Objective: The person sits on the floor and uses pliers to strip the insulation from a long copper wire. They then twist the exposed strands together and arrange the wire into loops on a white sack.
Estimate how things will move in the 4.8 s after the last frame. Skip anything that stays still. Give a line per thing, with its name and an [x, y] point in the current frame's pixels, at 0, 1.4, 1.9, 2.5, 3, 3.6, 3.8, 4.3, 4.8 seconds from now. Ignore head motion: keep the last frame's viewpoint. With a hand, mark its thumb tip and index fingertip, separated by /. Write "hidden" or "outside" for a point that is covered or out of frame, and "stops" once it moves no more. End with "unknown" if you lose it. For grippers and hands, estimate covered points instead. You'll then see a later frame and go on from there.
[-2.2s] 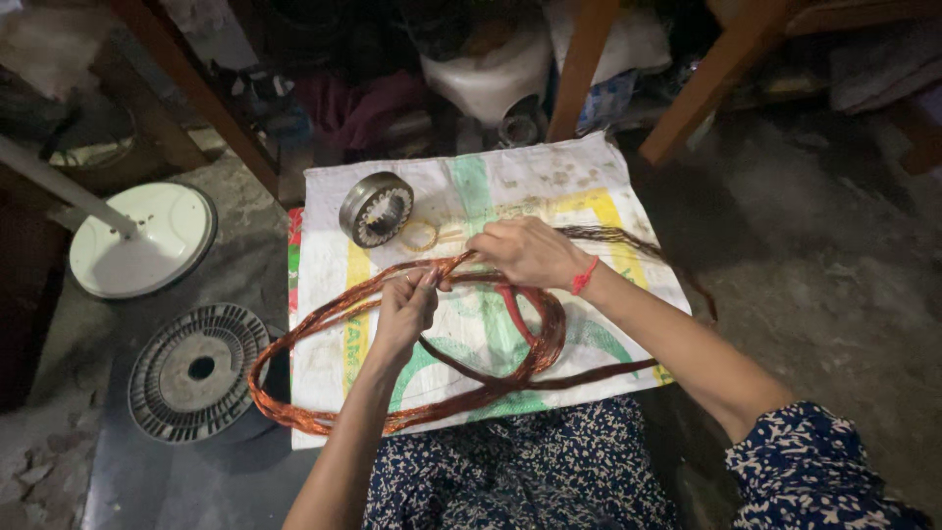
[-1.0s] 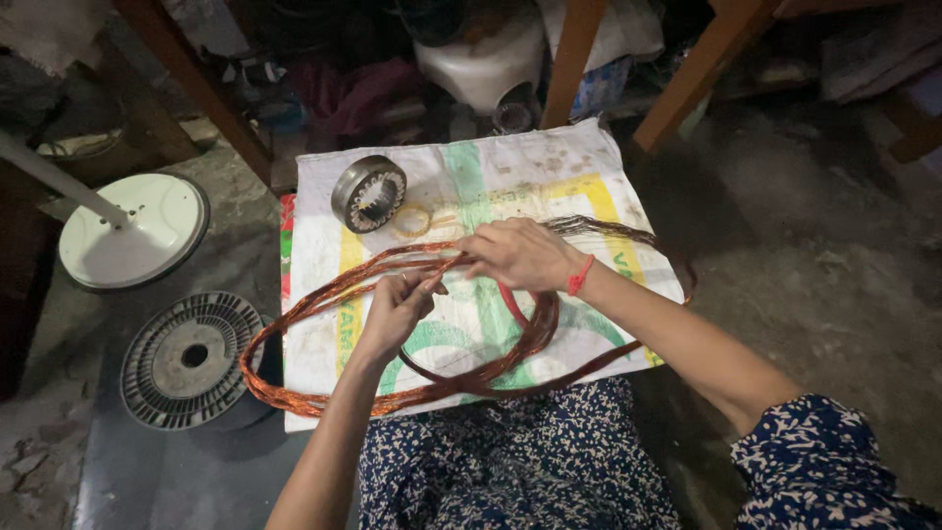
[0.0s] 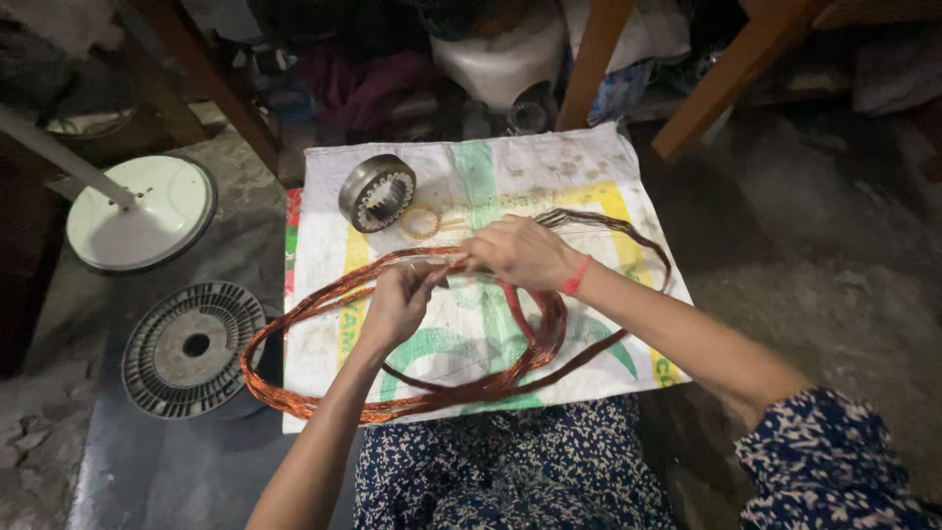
left hand: [441, 275]/[443, 283] [453, 273]/[449, 265] [440, 269]/[448, 263] [433, 264]/[444, 259] [465, 264]/[465, 261] [450, 259]/[452, 253] [457, 255]/[459, 249] [447, 256]/[463, 248] [472, 249]/[475, 238]
right hand: [484, 265]/[474, 251] [493, 251]/[488, 242] [486, 257]/[480, 250] [508, 251]/[503, 245] [500, 255]/[499, 250] [502, 246]/[495, 236] [495, 240]/[490, 234] [500, 248]/[506, 241] [510, 234]/[510, 230]

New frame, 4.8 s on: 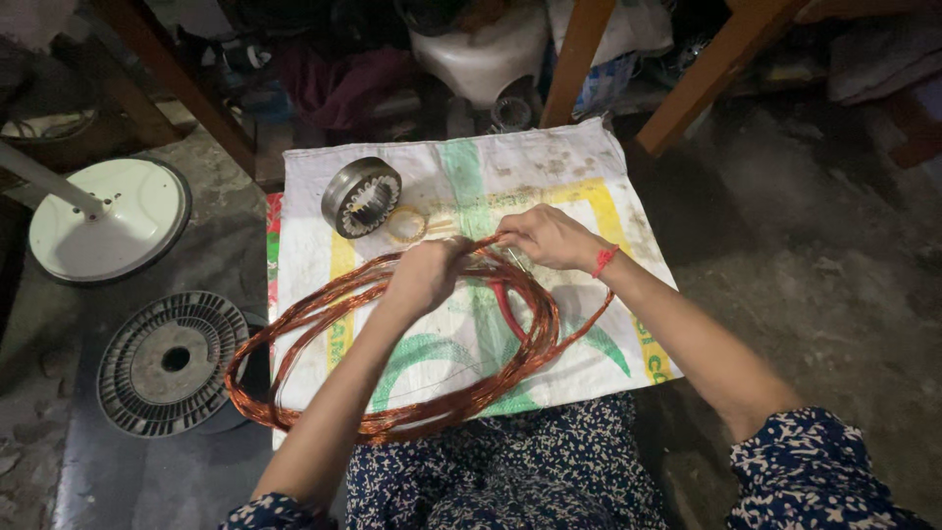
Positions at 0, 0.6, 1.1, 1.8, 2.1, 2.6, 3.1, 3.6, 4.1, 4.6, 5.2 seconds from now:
left hand: [465, 260]/[468, 248] [452, 267]/[461, 259] [468, 264]/[472, 255] [454, 264]/[459, 259] [461, 262]/[470, 246] [482, 269]/[486, 256] [477, 252]/[486, 246] [471, 252]/[482, 245] [504, 230]/[501, 225] [495, 227]/[500, 221] [499, 227]/[488, 235]
right hand: [504, 243]/[503, 239] [507, 258]/[501, 253] [518, 250]/[509, 249] [527, 252]/[512, 242] [518, 248]/[506, 240] [540, 257]/[515, 253] [532, 216]/[520, 233] [524, 231]/[526, 231] [513, 209]/[514, 239] [539, 217]/[517, 241] [532, 226]/[520, 251]

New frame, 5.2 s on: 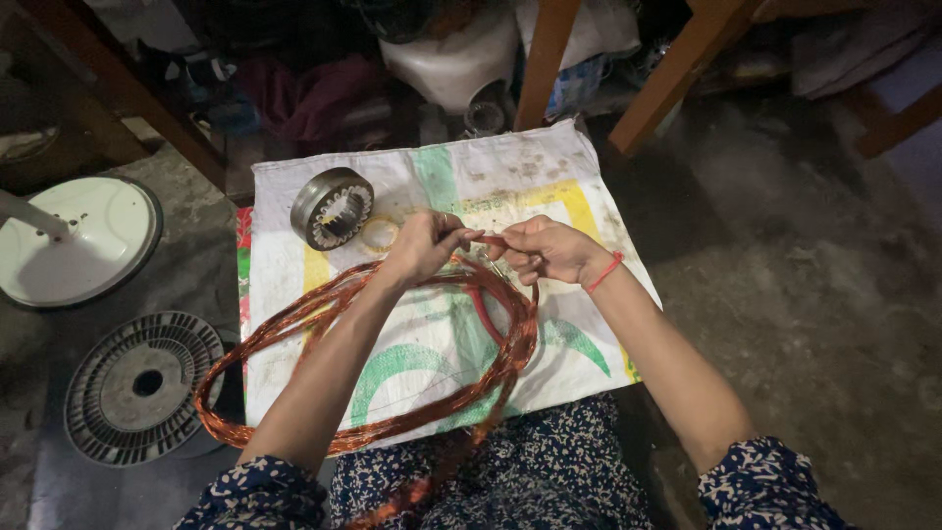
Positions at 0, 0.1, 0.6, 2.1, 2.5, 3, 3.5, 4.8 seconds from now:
coil of copper wire: [371, 364] [374, 364] [377, 369] [357, 366] [357, 360] [369, 366] [368, 367] [534, 275]
left hand: [474, 233]/[463, 242] [475, 234]/[461, 242] [471, 230]/[466, 234] [191, 397]/[203, 388] [230, 385]/[208, 385] [251, 385]/[175, 379] [207, 395]/[182, 381] [460, 152]/[429, 125]
right hand: [506, 231]/[495, 257] [503, 237]/[499, 259] [506, 245]/[517, 253] [462, 295]/[471, 260] [465, 298]/[479, 261] [475, 310]/[497, 273] [484, 310]/[498, 278] [632, 317]/[648, 310]

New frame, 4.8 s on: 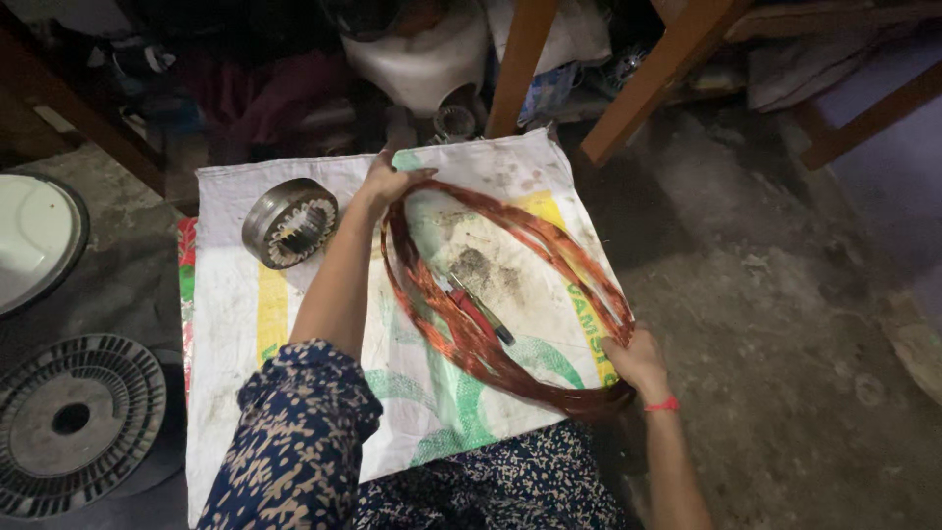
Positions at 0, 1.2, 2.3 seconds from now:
coil of copper wire: [508, 299] [518, 279] [497, 294]
red-handled pliers: [465, 308] [481, 314] [289, 332]
left hand: [430, 170]/[397, 139] [527, 341]/[509, 310] [363, 391]/[332, 346]
right hand: [607, 341]/[622, 333] [633, 284]/[645, 289] [586, 335]/[621, 321]

